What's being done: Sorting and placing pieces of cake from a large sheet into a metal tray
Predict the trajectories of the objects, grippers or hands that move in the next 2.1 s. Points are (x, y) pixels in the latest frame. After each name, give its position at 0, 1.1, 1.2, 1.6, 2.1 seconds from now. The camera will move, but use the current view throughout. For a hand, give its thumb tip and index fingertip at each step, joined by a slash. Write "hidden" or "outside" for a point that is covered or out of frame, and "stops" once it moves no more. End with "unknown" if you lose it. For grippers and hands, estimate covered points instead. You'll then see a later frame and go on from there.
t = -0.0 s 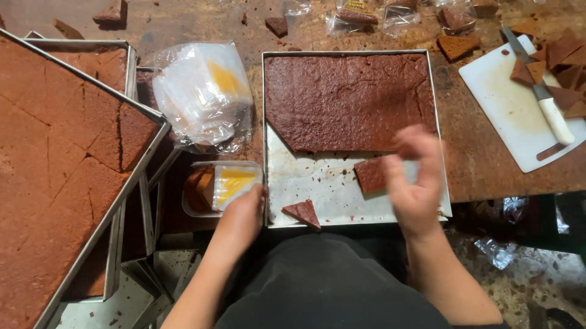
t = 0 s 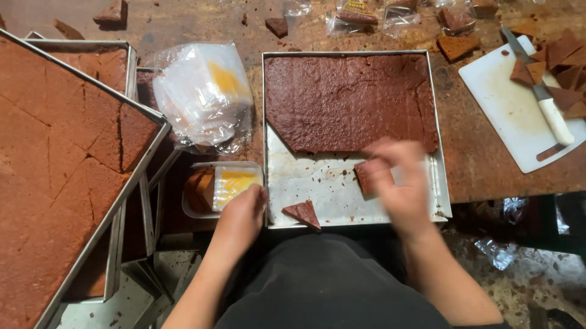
triangular brown cake piece: (303, 214) (310, 183) (325, 195) hidden hidden
square brown cake piece: (368, 178) (368, 178) (368, 178) (374, 177) (344, 177)
left hand: (265, 203)/(264, 198) (313, 233)/(334, 210) (312, 236)/(335, 217) (265, 201)/(258, 201) (262, 203)/(266, 195)
right hand: (367, 173)/(370, 156) (323, 204)/(311, 168) (328, 199)/(316, 175) (374, 174)/(392, 146) (357, 178)/(342, 154)

